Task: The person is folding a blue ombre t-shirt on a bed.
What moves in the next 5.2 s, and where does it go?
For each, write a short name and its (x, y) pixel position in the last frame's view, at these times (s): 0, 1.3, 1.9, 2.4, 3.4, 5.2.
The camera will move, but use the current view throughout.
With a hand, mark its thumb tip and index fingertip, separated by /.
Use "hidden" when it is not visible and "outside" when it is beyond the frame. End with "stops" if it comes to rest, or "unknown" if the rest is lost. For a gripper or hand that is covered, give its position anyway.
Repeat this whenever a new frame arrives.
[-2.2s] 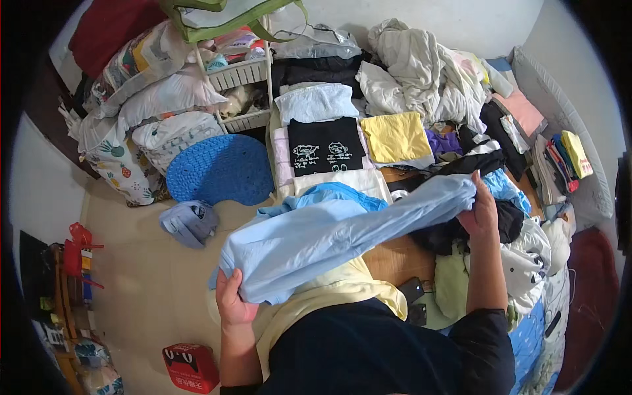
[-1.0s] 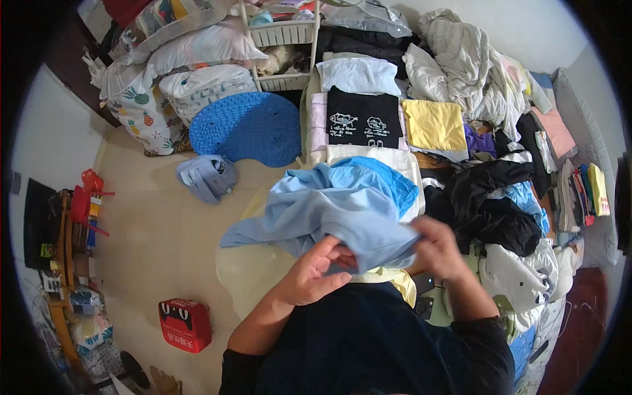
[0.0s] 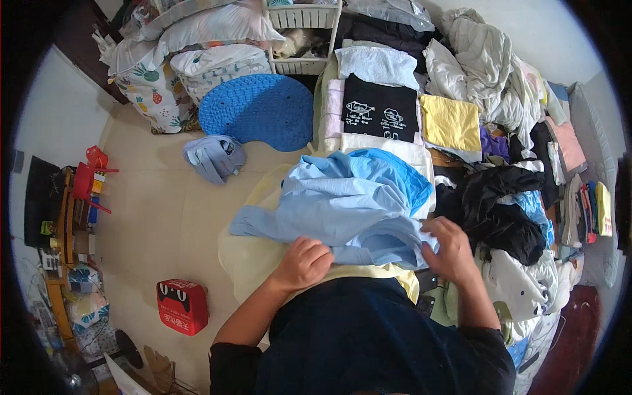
blue ombre t-shirt: (348, 205) (348, 209) (335, 214) (341, 213) (360, 212) outside
left hand: (326, 261)/(329, 258) (307, 240)/(307, 224) (262, 252)/(256, 253) (287, 266)/(287, 254) (266, 222)/(267, 215) unknown
right hand: (427, 247)/(423, 231) (350, 246)/(351, 252) (360, 258)/(351, 255) (353, 268)/(351, 274) (404, 281)/(405, 267) unknown

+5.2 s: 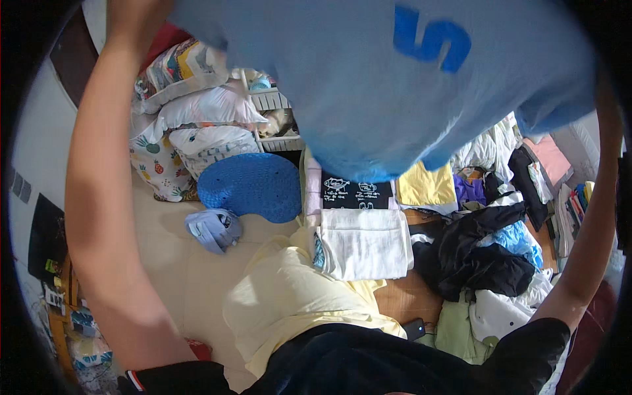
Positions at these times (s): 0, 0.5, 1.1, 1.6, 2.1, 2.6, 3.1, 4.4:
blue ombre t-shirt: (395, 79) (368, 242) (357, 255) (354, 258) (354, 261) (348, 255) (343, 250) (344, 242)
left hand: outside (291, 294)/(295, 291) (285, 316)/(285, 311) (303, 326)/(308, 321) (297, 340)/(309, 332) (268, 284)/(273, 285) (245, 242)/(248, 244) (256, 261)/(256, 245)

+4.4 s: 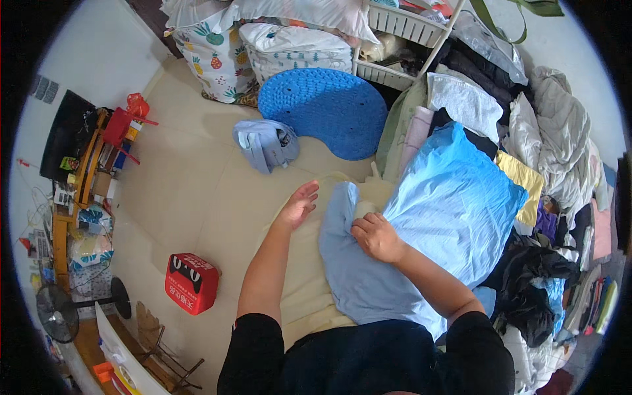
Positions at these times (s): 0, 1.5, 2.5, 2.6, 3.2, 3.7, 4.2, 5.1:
blue ombre t-shirt: (434, 227) (409, 234) (404, 238) (402, 239) (408, 241) (416, 231) (426, 227) (411, 233)
left hand: (312, 204)/(316, 183) (302, 193)/(306, 191) (307, 207)/(301, 206) (310, 207)/(303, 209) (300, 222)/(292, 218) (299, 161)/(293, 170) (281, 161)/(276, 171) (264, 173)/(274, 182)
right hand: (360, 237)/(358, 231) (340, 183)/(330, 181) (362, 154)/(355, 152) (363, 151)/(350, 149) (369, 129)/(360, 128) (330, 277)/(346, 263) (379, 290)/(388, 293) (325, 254)/(336, 252)

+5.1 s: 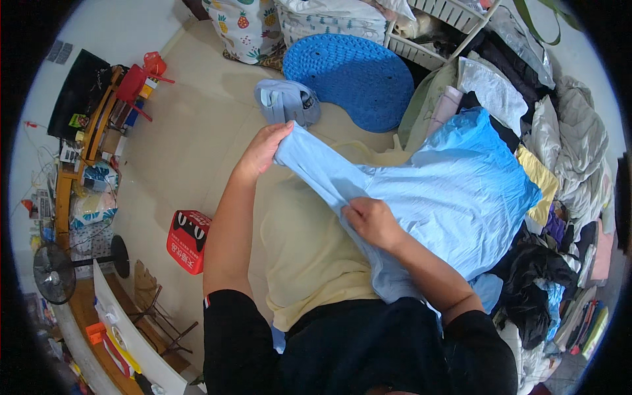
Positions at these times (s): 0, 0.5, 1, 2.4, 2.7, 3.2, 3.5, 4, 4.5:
left hand: (291, 123)/(299, 134) (291, 137)/(297, 150) (292, 138)/(287, 143) (359, 228)/(356, 235) (355, 227)/(353, 232) (334, 231)/(342, 232) (342, 223)/(355, 227) (358, 226)/(357, 229) (334, 233)/(335, 228)
right hand: (345, 213)/(356, 214) (361, 196)/(361, 204) (349, 243)/(350, 223) (367, 172)/(374, 167) (367, 164)/(373, 162) (375, 157)/(380, 155) (375, 158)/(379, 156) (374, 159)/(379, 158) (380, 151)/(385, 151)

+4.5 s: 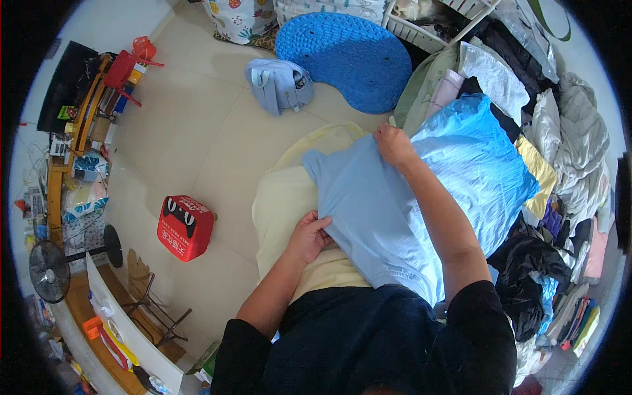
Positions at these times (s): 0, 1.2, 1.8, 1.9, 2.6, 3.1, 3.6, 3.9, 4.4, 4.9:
blue ombre t-shirt: (434, 196) (432, 194) (430, 205) (430, 206) (429, 204) (426, 194) (423, 192) (422, 193) (431, 192) (428, 191)
left hand: (327, 218)/(328, 213) (329, 224)/(334, 215) (328, 203)/(329, 202) (326, 202)/(327, 200) (316, 173)/(326, 168) (300, 164)/(313, 154) (280, 155)/(291, 159) (278, 152)/(290, 158) (317, 173)/(327, 177) (293, 178)/(301, 178)
right hand: (377, 134)/(382, 133) (368, 170)/(369, 156) (372, 290)/(368, 275) (366, 291)/(368, 282) (348, 285)/(362, 287) (341, 134)/(356, 134) (359, 116)/(365, 118) (356, 113)/(362, 117) (350, 128)/(359, 132) (361, 123)/(366, 129)

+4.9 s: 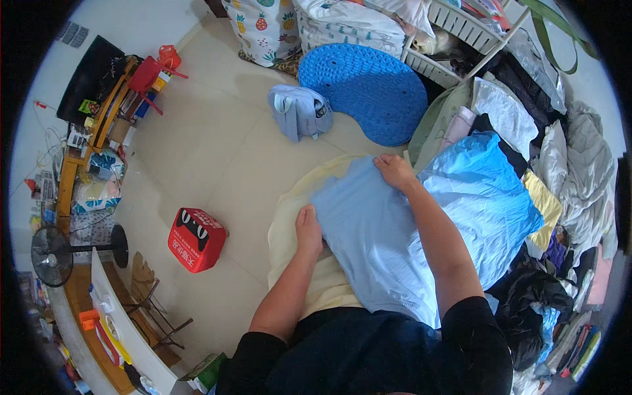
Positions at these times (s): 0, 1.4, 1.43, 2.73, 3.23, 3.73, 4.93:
blue ombre t-shirt: (434, 225) (417, 225) (417, 226) (432, 225) (443, 224) (446, 235) (465, 244)
left hand: (308, 206)/(316, 206) (280, 175)/(275, 171) (278, 178)/(273, 174) (309, 160)/(293, 129) (414, 324)/(430, 319) (357, 264)/(349, 244) (340, 287)/(350, 279)
right hand: (375, 158)/(380, 163) (364, 158)/(359, 151) (367, 157)/(362, 150) (369, 130)/(360, 118) (451, 243)/(451, 233) (429, 255)/(426, 254) (463, 303)/(459, 298)

